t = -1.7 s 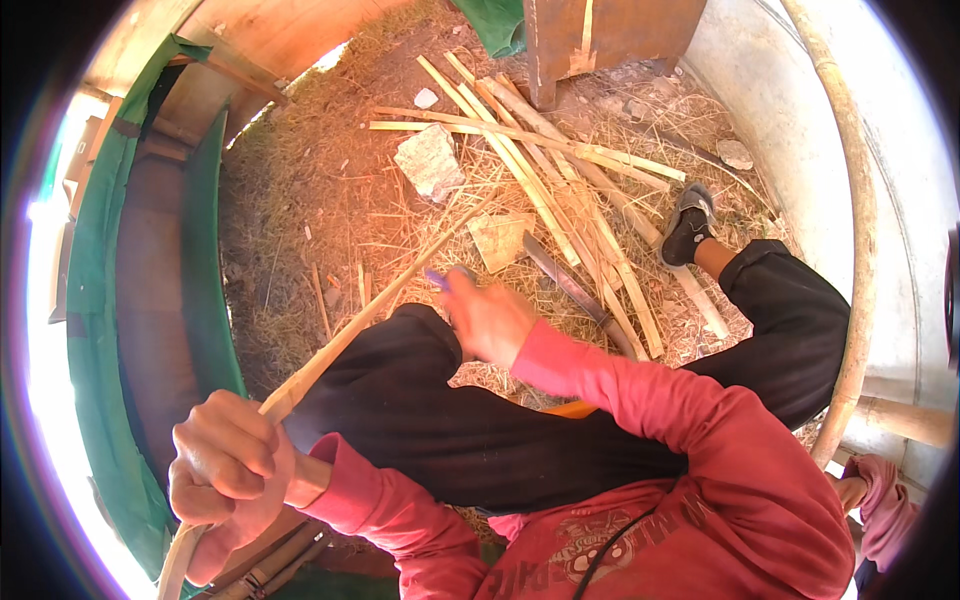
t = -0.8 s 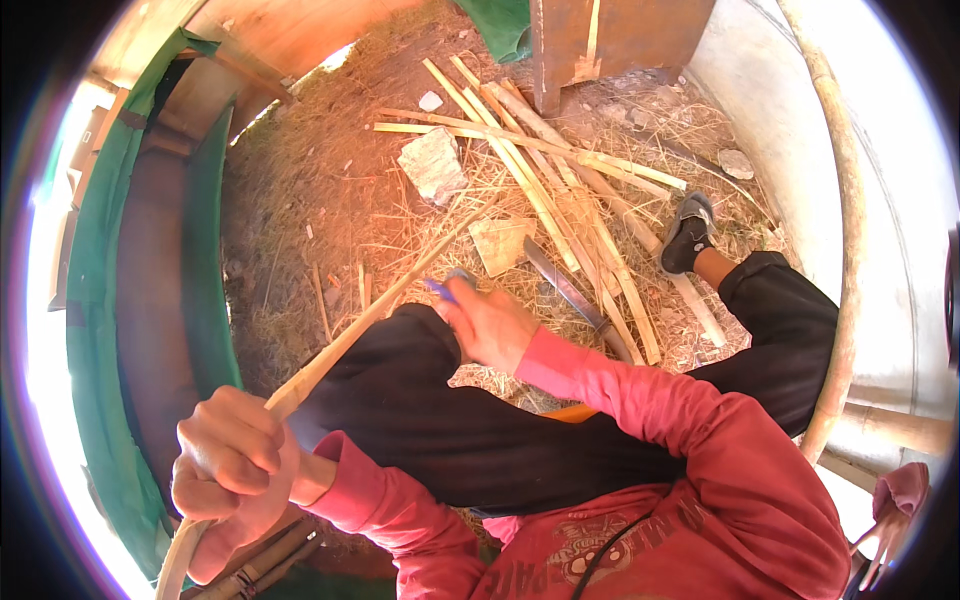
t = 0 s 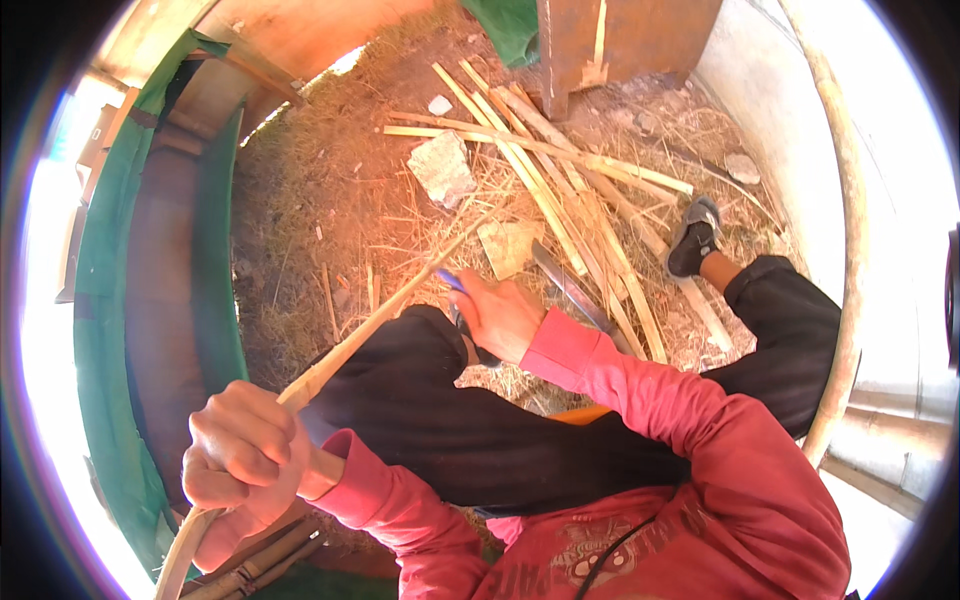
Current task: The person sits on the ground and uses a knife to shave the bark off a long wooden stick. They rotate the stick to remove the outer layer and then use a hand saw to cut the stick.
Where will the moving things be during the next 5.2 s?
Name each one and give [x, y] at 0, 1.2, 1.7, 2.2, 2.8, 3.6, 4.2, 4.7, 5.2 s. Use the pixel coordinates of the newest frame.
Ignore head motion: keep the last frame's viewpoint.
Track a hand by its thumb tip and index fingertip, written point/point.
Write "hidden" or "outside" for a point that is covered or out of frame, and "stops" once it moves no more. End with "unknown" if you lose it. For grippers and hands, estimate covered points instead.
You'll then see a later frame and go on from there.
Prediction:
long split bamboo stick: [330, 361] [343, 363] [311, 344] [320, 339] [329, 341] [328, 330] [325, 334] [293, 318] [288, 320]
small blue-handled knife: [449, 279] [491, 241] [481, 221] [606, 205] [484, 228] [482, 228] [480, 228] [526, 203] [482, 224]
left hand: [211, 560]/[246, 487] [200, 548]/[248, 485] [166, 511]/[209, 449] [173, 523]/[209, 452] [182, 538]/[211, 460] [174, 525]/[206, 455] [174, 525]/[207, 449] [120, 479]/[162, 422] [124, 477]/[170, 413]
right hand: [456, 302]/[467, 289] [498, 251]/[509, 244] [493, 235]/[493, 218] [565, 206]/[567, 193] [514, 235]/[525, 228] [534, 240]/[552, 240] [485, 235]/[498, 229] [531, 214]/[536, 200] [489, 238]/[488, 223]

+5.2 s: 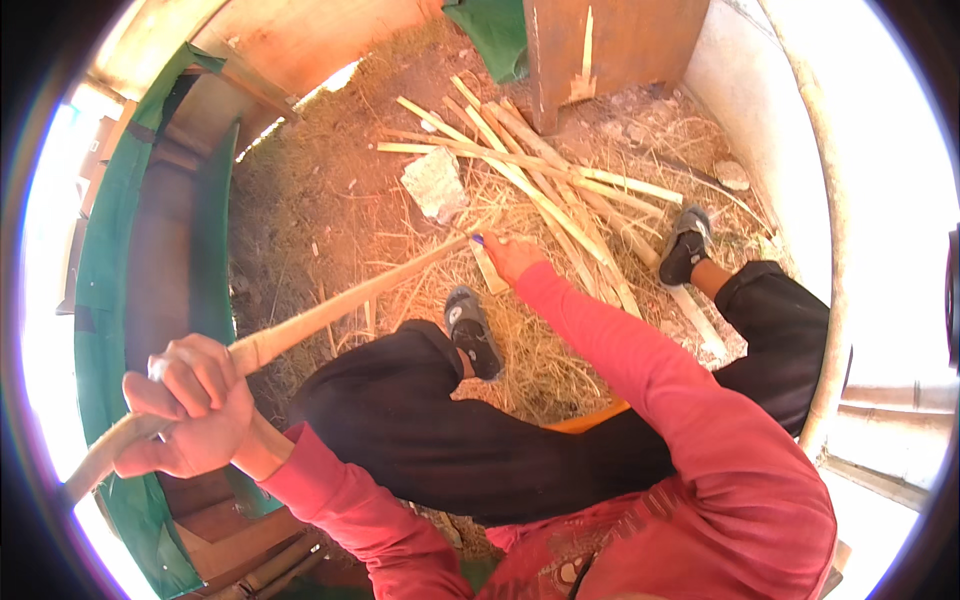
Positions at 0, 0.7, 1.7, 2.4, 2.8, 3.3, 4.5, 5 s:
long split bamboo stick: [293, 330] [303, 318] [297, 313] [304, 319] [312, 328] [288, 316] [299, 284] [299, 280]
small blue-handled knife: [477, 238] [486, 238] [541, 228] [550, 238] [475, 242] [533, 223] [525, 210] [477, 238]
left hand: [130, 478]/[177, 417] [125, 476]/[173, 409] [105, 444]/[162, 389] [130, 486]/[182, 416] [145, 511]/[197, 438] [105, 458]/[166, 388] [98, 427]/[167, 355] [93, 418]/[162, 348]
right hand: [485, 251]/[483, 237] [490, 249]/[496, 242] [512, 228]/[512, 214] [540, 249]/[552, 241] [481, 255]/[487, 244] [539, 236]/[542, 216] [539, 224]/[541, 207] [494, 252]/[493, 237]

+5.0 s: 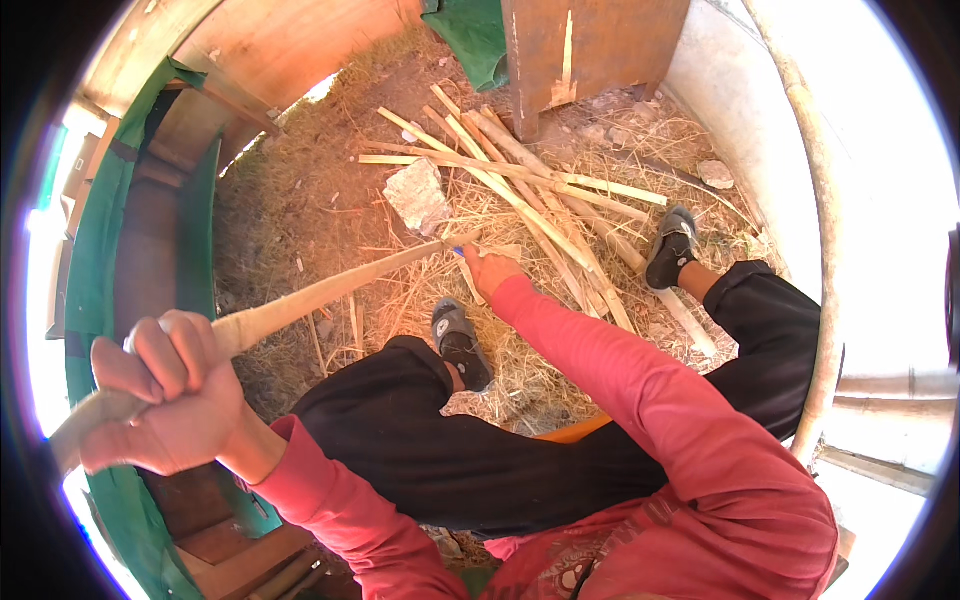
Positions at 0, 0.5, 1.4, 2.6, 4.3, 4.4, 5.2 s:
long split bamboo stick: [278, 313] [266, 318] [264, 316] [280, 339] [281, 337] [284, 344] [288, 351]
small blue-handled knife: [459, 250] [458, 247] [458, 244] [455, 256] [433, 273] [430, 279] [408, 282]
left hand: [90, 463]/[148, 389] [90, 452]/[153, 382] [89, 441]/[154, 373] [121, 502]/[178, 422] [122, 492]/[182, 402] [123, 497]/[182, 405] [131, 513]/[195, 428]
right hand: [477, 264]/[476, 249] [470, 258]/[469, 244] [481, 261]/[475, 242] [465, 269]/[468, 256] [438, 284]/[445, 268] [431, 292]/[437, 275] [439, 302]/[436, 279]

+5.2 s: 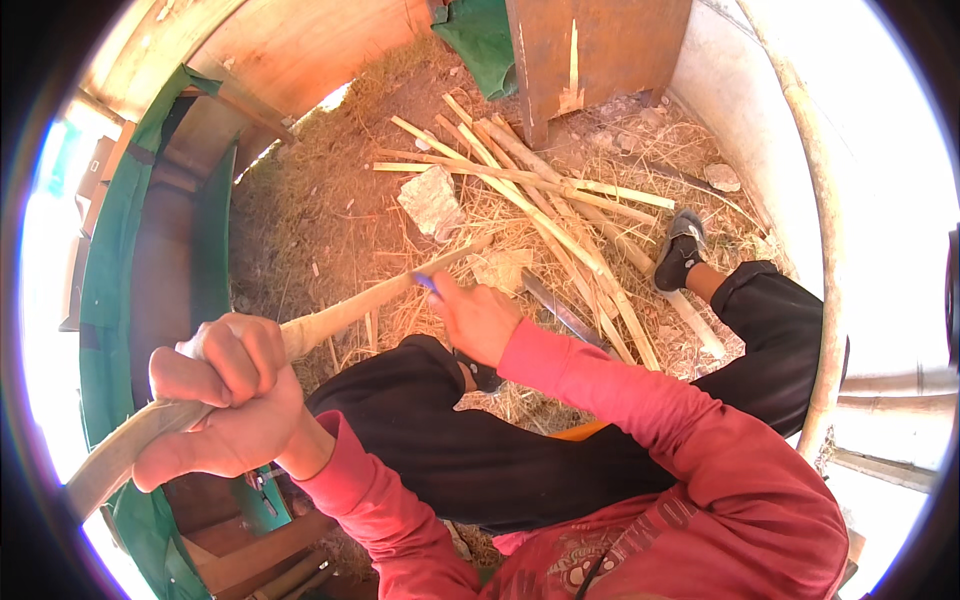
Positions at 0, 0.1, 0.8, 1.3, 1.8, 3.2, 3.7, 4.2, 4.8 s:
long split bamboo stick: [310, 330] [317, 325] [314, 321] [318, 317] [315, 334] [335, 334] [330, 337] [325, 337] [334, 346]
small blue-handled knife: [423, 280] [481, 264] [471, 279] [573, 269] [429, 301] [466, 275] [453, 278] [443, 290] [464, 291]
left hand: [140, 476]/[214, 399] [143, 480]/[218, 398] [135, 471]/[203, 392] [138, 472]/[209, 385] [156, 512]/[216, 425] [164, 505]/[237, 425] [160, 511]/[230, 430] [169, 520]/[230, 434] [179, 526]/[243, 440]
right hand: [452, 300]/[450, 278] [481, 287]/[482, 271] [477, 292]/[481, 276] [540, 259]/[547, 253] [437, 313]/[448, 302] [467, 291]/[477, 278] [479, 292]/[477, 274] [450, 303]/[463, 290] [467, 309]/[476, 297]

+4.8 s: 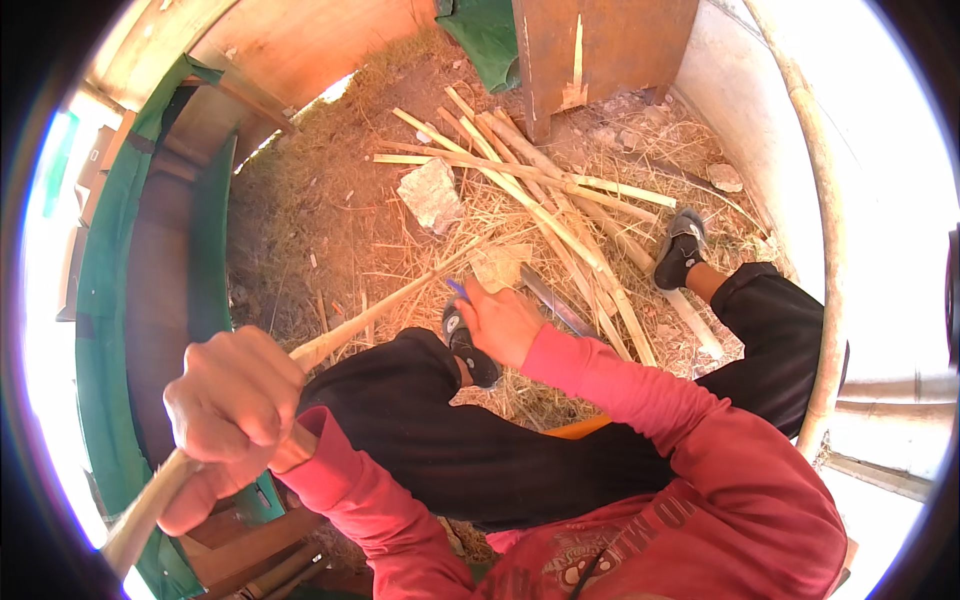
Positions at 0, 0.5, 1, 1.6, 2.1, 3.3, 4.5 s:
long split bamboo stick: [319, 346] [318, 344] [319, 348] [310, 349] [313, 357] [296, 328] [322, 317]
small blue-handled knife: [456, 288] [441, 289] [473, 277] [433, 309] [431, 303] [448, 279] [487, 255]
left hand: [168, 530]/[230, 443] [166, 533]/[226, 444] [170, 533]/[233, 442] [168, 533]/[227, 444] [178, 540]/[238, 452] [138, 479]/[213, 409] [132, 476]/[211, 395]
right hand: [459, 306]/[468, 294] [449, 309]/[460, 296] [474, 297]/[481, 283] [439, 322]/[448, 304] [444, 326]/[455, 312] [452, 296]/[459, 284] [494, 272]/[496, 261]

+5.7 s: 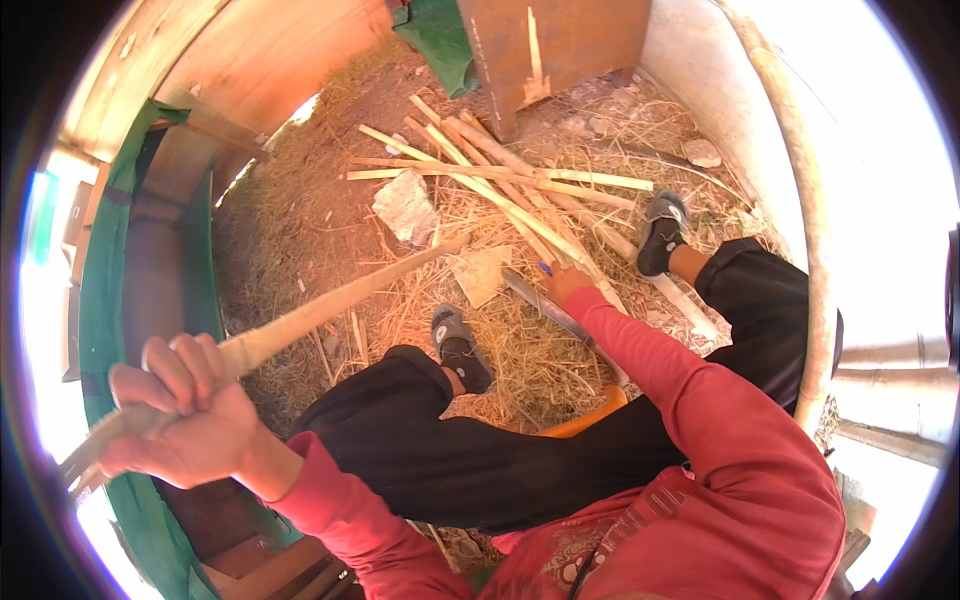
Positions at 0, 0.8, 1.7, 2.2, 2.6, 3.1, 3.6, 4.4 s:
long split bamboo stick: [278, 333] [233, 260] [213, 257] [224, 329] [232, 351] [249, 358] [272, 354] [357, 183]
small blue-handled knife: [545, 270] [449, 303] [432, 282] [384, 309] [382, 338] [450, 320] [512, 318] [536, 297]
left hand: [104, 454]/[161, 399] [62, 267]/[96, 200] [83, 229]/[117, 208] [177, 351]/[231, 317] [175, 379]/[223, 345] [176, 388]/[218, 346] [173, 387]/[205, 340] [319, 168]/[305, 155]
right hand: [549, 274]/[558, 263] [430, 331]/[424, 307] [417, 319]/[422, 284] [383, 334]/[397, 321] [394, 353]/[400, 331] [441, 341]/[447, 323] [510, 336]/[516, 323] [526, 315]/[534, 297]

